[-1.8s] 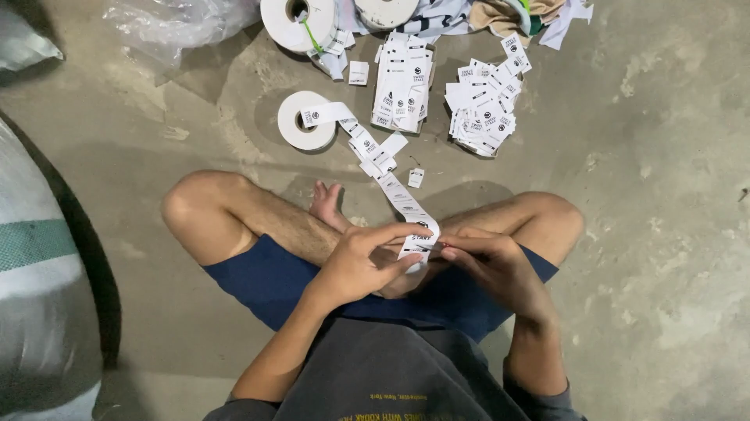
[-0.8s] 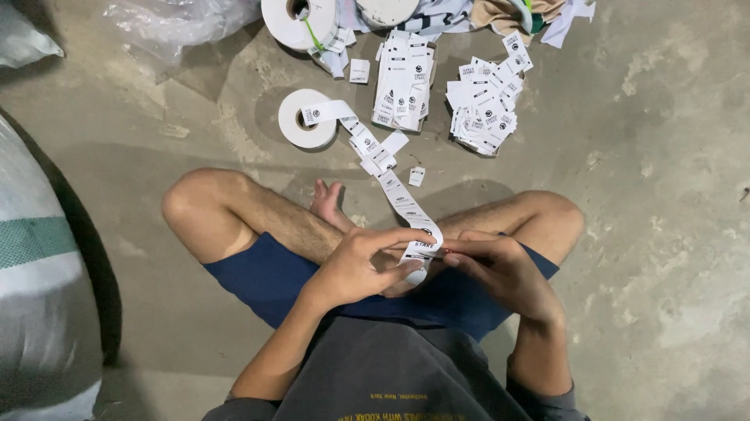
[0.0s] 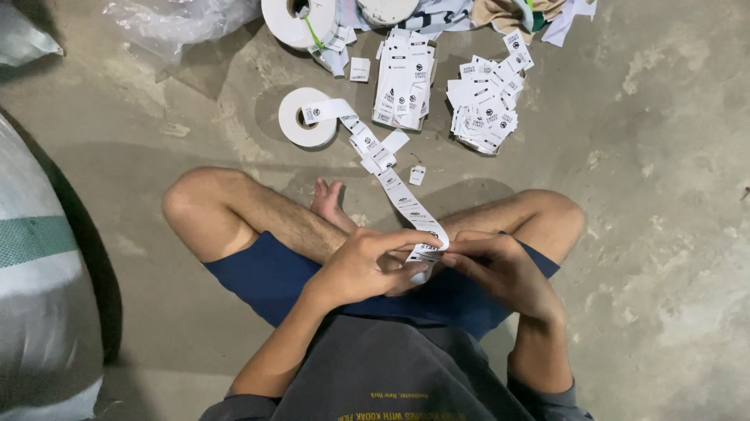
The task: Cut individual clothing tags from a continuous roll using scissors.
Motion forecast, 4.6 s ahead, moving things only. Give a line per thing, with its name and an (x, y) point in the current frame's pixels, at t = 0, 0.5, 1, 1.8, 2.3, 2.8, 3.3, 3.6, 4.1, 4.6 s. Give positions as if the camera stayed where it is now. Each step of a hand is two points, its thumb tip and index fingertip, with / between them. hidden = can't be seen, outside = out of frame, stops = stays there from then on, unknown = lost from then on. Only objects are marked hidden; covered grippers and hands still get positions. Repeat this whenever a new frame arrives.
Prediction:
red thread snips: (443, 254) (443, 255) (443, 256) (444, 256) (445, 254) (447, 248) (483, 174) (438, 84) (423, 178) (483, 239)
white printed tag strip: (418, 219) (420, 220) (419, 218) (419, 217) (419, 215) (412, 208) (371, 199) (369, 215) (374, 198) (413, 219)
white cut clothing tag: hidden hidden hidden hidden hidden (412, 251) (441, 203) (409, 110) (410, 96) (410, 96)
left hand: (421, 268)/(439, 243) (431, 272)/(447, 245) (426, 269)/(447, 242) (421, 267)/(444, 240) (419, 264)/(441, 238) (415, 260)/(432, 228) (355, 214)/(364, 205) (361, 260)/(364, 234) (376, 223)/(367, 200) (411, 228)/(406, 189)
right hand: (435, 258)/(424, 261) (435, 257)/(424, 267) (435, 258)/(432, 274) (439, 257)/(435, 272) (439, 261)/(427, 260) (446, 254)/(430, 248) (458, 178)/(459, 187) (425, 90)/(424, 98) (414, 181)/(401, 208) (431, 236)/(466, 251)

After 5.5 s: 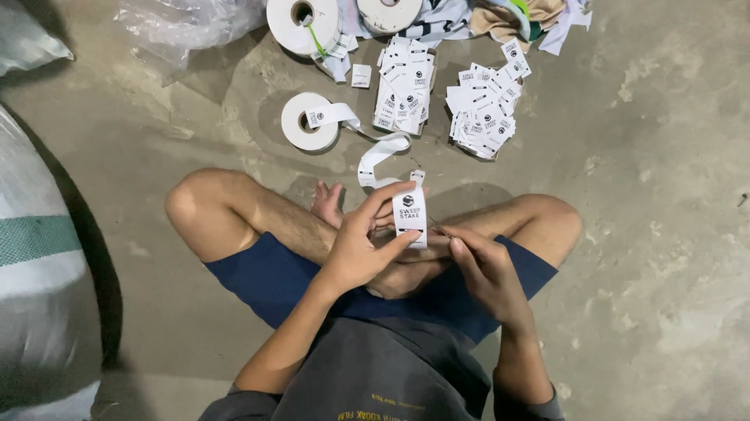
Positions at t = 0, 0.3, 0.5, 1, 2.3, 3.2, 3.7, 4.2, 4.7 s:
red thread snips: (443, 232) (452, 236) (446, 244) (444, 260) (440, 264) (446, 222) (442, 98) (447, 217) (466, 251)
white printed tag strip: (407, 207) (403, 210) (408, 212) (409, 220) (411, 223) (378, 188) (362, 228) (380, 209) (411, 233)
white cut clothing tag: hidden hidden hidden hidden hidden (405, 226) (412, 100) (402, 100) (402, 100)
left hand: (420, 233)/(413, 178) (411, 231)/(408, 201) (414, 245)/(418, 220) (416, 266)/(430, 248) (423, 276)/(442, 256) (400, 225)/(385, 187) (386, 288)/(398, 277) (404, 241)/(402, 212) (421, 241)/(429, 215)
right hand: (448, 238)/(432, 227) (457, 242)/(441, 229) (446, 252)/(433, 240) (449, 268)/(434, 262) (440, 271)/(422, 267) (418, 237)/(421, 232) (429, 103)/(433, 117) (434, 212)/(432, 224) (419, 261)/(458, 271)

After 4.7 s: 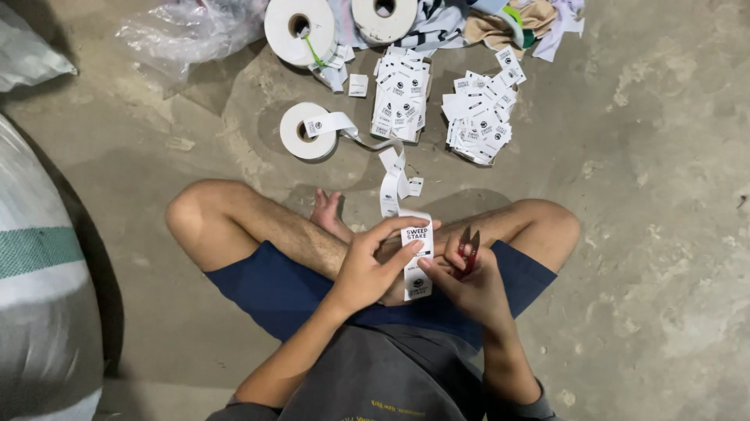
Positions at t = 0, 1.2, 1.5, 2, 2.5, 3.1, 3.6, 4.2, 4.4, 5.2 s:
red thread snips: (468, 251) (447, 265) (444, 268) (443, 271) (444, 269) (486, 185) (481, 183) (489, 241) (469, 254) (467, 254)
white printed tag strip: (412, 234) (419, 232) (419, 232) (422, 232) (419, 229) (373, 201) (374, 212) (425, 220) (415, 230) (399, 227)
white cut clothing tag: hidden hidden hidden hidden hidden (459, 185) (471, 127) stops
left hand: (423, 242)/(430, 216) (422, 277)/(436, 255) (425, 280)/(440, 259) (427, 286)/(444, 263) (427, 283)/(445, 252) (365, 215)/(373, 195) (390, 238)/(389, 208) (426, 275)/(407, 203) (419, 254)/(418, 213) (413, 247)/(418, 215)
right hand: (421, 262)/(460, 272) (448, 271)/(432, 261) (446, 271)/(432, 267) (440, 272)/(428, 277) (439, 269)/(426, 268) (460, 190)/(468, 203) (472, 178)/(461, 204) (438, 249)/(474, 257) (425, 268)/(459, 274) (434, 265)/(451, 270)

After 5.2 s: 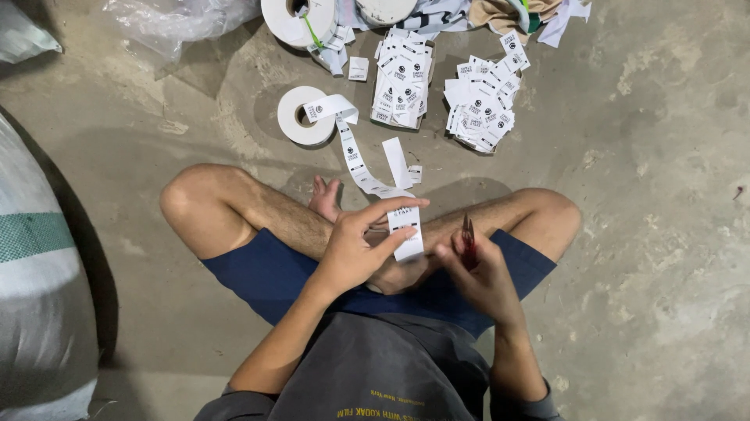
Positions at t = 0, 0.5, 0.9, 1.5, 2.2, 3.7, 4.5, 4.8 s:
red thread snips: (469, 240) (446, 248) (445, 255) (441, 260) (441, 265) (442, 263) (439, 261) (471, 235)
white printed tag strip: (401, 210) (400, 211) (405, 213) (405, 213) (409, 216) (410, 212) (410, 209) (394, 192)
left hand: (415, 231)/(421, 199) (421, 265)/(436, 241) (424, 270)/(443, 252) (423, 274)/(445, 256) (430, 280)/(456, 262) (432, 276)/(460, 255) (427, 272)/(458, 244) (426, 251)/(428, 205)
right hand: (435, 251)/(452, 256) (444, 259)/(430, 242) (443, 263)/(429, 256) (442, 268)/(428, 269) (437, 271)/(435, 282) (440, 263)/(438, 277) (435, 263)/(424, 263) (438, 248)/(441, 251)

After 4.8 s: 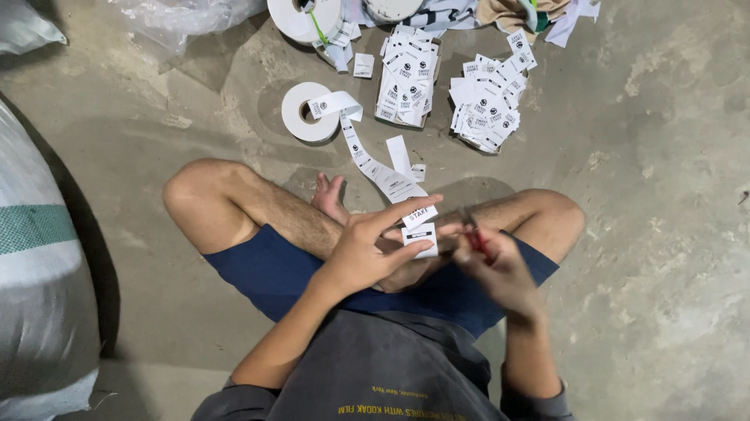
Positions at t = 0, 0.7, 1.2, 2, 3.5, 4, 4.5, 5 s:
red thread snips: (475, 234) (503, 131) (493, 143) (492, 103) (469, 63) (417, 172) (459, 180) (422, 188)
white printed tag strip: (398, 189) (361, 196) (355, 185) (359, 180) (357, 176) (357, 174) (403, 175) (384, 186)
white cut clothing tag: (420, 241) (479, 137) (475, 109) (473, 110) (428, 48) (417, 57) stops
left hand: (429, 249)/(433, 203) (377, 241)/(380, 211) (392, 224)/(387, 193) (386, 231)/(385, 204) (381, 228)/(382, 200) (400, 221)/(387, 183) (421, 232)/(408, 190) (391, 193)/(391, 177)
right hand: (441, 247)/(444, 250) (483, 134)/(484, 147) (478, 148)/(471, 168) (490, 109)/(492, 112) (441, 63)/(456, 76) (414, 171)/(407, 201) (419, 187)/(453, 200) (394, 200)/(421, 205)

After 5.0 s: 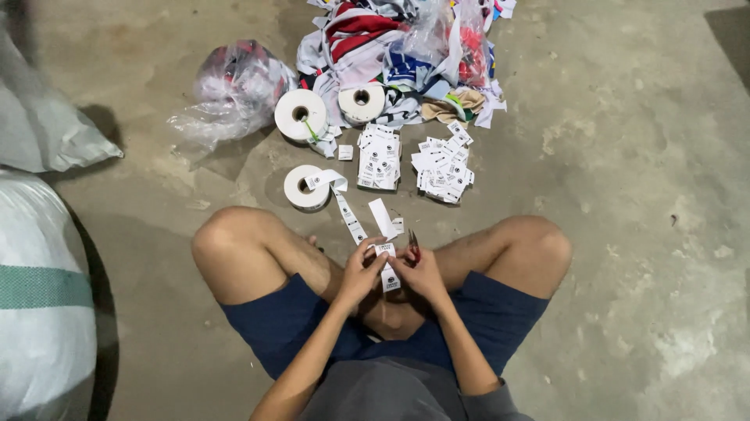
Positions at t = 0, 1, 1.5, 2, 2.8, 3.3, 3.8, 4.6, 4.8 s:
red thread snips: (414, 247) (438, 200) (446, 201) (443, 200) (433, 192) (429, 196) stops
white printed tag strip: (377, 246) (404, 193) (413, 187) (412, 182) (417, 189) (417, 192) stops
left hand: (384, 252)/(384, 236) (411, 191)/(411, 167) (417, 196)/(415, 159) (414, 185)/(419, 162) (417, 194)/(428, 173) (417, 198)/(429, 179) stops
right hand: (388, 259)/(414, 263) (409, 208)/(431, 216) (415, 204)/(436, 214) (427, 199)/(439, 210) (438, 193)/(433, 187) (434, 197)/(429, 192) stops

